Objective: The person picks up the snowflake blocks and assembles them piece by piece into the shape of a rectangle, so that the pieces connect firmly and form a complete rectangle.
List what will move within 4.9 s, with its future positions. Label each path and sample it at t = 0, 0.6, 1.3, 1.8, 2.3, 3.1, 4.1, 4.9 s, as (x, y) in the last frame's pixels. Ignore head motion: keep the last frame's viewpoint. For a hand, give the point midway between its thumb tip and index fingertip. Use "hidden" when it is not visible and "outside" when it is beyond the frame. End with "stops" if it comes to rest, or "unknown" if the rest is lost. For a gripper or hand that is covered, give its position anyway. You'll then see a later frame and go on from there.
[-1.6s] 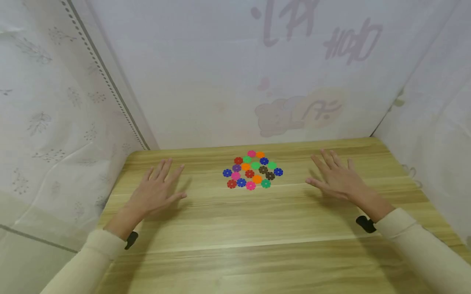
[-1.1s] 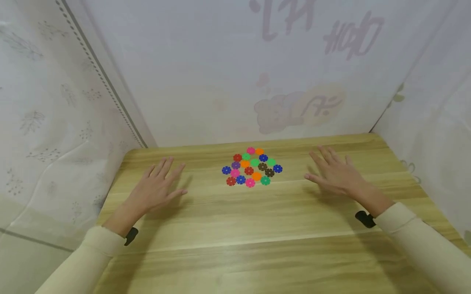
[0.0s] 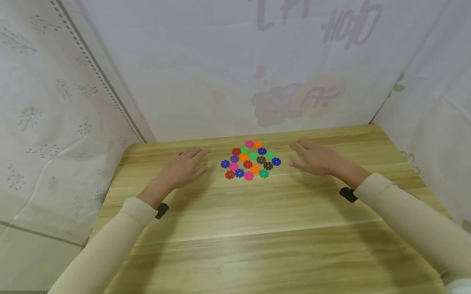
left hand: (203, 160) (210, 157) (216, 161) (218, 166) (222, 169) (225, 174) stops
right hand: (286, 153) (287, 145) (282, 151) (279, 152) (275, 155) (272, 160) (273, 161) (276, 162)

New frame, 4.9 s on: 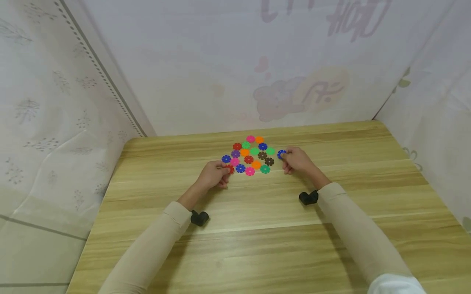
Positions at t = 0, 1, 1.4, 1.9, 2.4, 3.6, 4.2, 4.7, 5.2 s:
red snowflake block: (230, 169) (233, 160) (238, 162) (241, 163) (247, 164) (248, 165) (242, 162) stops
blue snowflake block: (282, 154) (277, 156) (269, 158) (261, 164) (257, 166) (256, 167) (250, 161) stops
left hand: (224, 172) (229, 162) (235, 165) (240, 165) (243, 168) (244, 171) (240, 167) (238, 169) (237, 170)
right hand: (278, 158) (272, 158) (266, 160) (257, 166) (254, 168) (252, 168) (260, 153) (265, 156) (265, 160)

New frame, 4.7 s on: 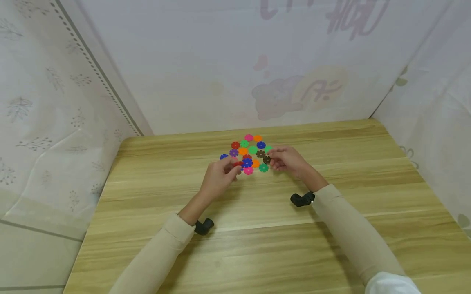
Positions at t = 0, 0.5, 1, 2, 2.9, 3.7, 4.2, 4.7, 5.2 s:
red snowflake block: (239, 164) (239, 164) (238, 165) (236, 171) (237, 170) (240, 172) (241, 174) (241, 172) (243, 170)
brown snowflake block: (267, 160) (267, 160) (267, 159) (270, 159) (266, 163) (256, 168) (256, 170) (255, 164) (257, 162)
right hand: (263, 155) (264, 159) (263, 160) (265, 162) (259, 164) (253, 171) (252, 172) (253, 167) (255, 166)

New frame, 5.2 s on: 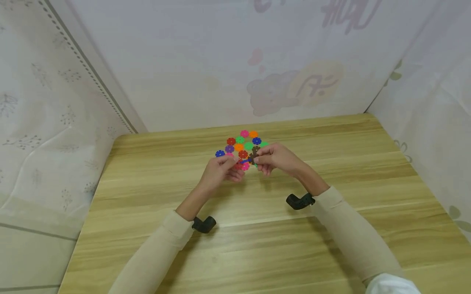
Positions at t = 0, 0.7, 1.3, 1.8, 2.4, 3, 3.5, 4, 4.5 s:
blue snowflake block: (245, 162) (240, 163) (234, 162) (235, 162) (234, 162) (235, 164) stops
brown snowflake block: (252, 158) (248, 160) (242, 159) (242, 160) (242, 160) (243, 162) stops
right hand: (251, 163) (246, 161) (255, 158) (253, 163) (254, 163) (260, 167) (259, 163) (254, 163) (250, 164)

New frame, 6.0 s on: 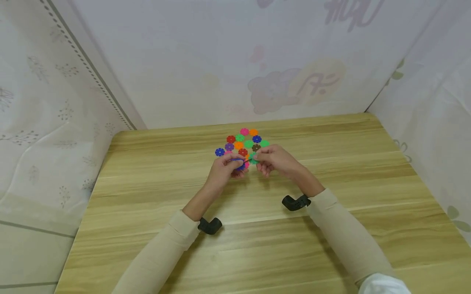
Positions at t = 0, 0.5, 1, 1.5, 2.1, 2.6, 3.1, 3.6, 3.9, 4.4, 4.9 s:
blue snowflake block: (240, 166) (239, 174) (233, 171) (232, 173) (233, 174) (233, 174) (234, 176) (234, 178) (232, 177) (233, 177) hidden
teal green snowflake block: (253, 158) (248, 160) (241, 157) (240, 158) (240, 158) (241, 159) (240, 160) (241, 161) (240, 161) (243, 162) (244, 163)

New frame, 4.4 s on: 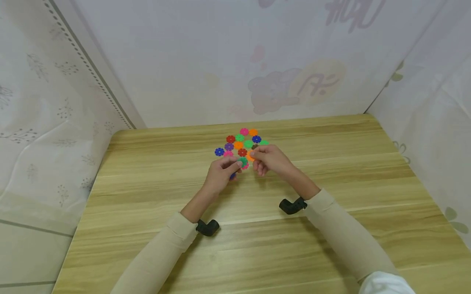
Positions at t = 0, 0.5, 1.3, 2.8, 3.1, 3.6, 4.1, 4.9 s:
teal green snowflake block: (243, 162) (244, 162) (243, 161) (231, 165) (231, 165) hidden hidden hidden
orange snowflake block: (251, 156) (249, 159) (248, 159) (233, 155) (234, 155) (234, 156) (236, 157) (238, 158)
pink snowflake block: (246, 167) (246, 167) (246, 167) (246, 167) (243, 164) (246, 164) (250, 163) (253, 158)
right hand: (245, 158) (245, 160) (244, 161) (237, 162) (235, 164) (238, 164) (243, 169) (247, 159)

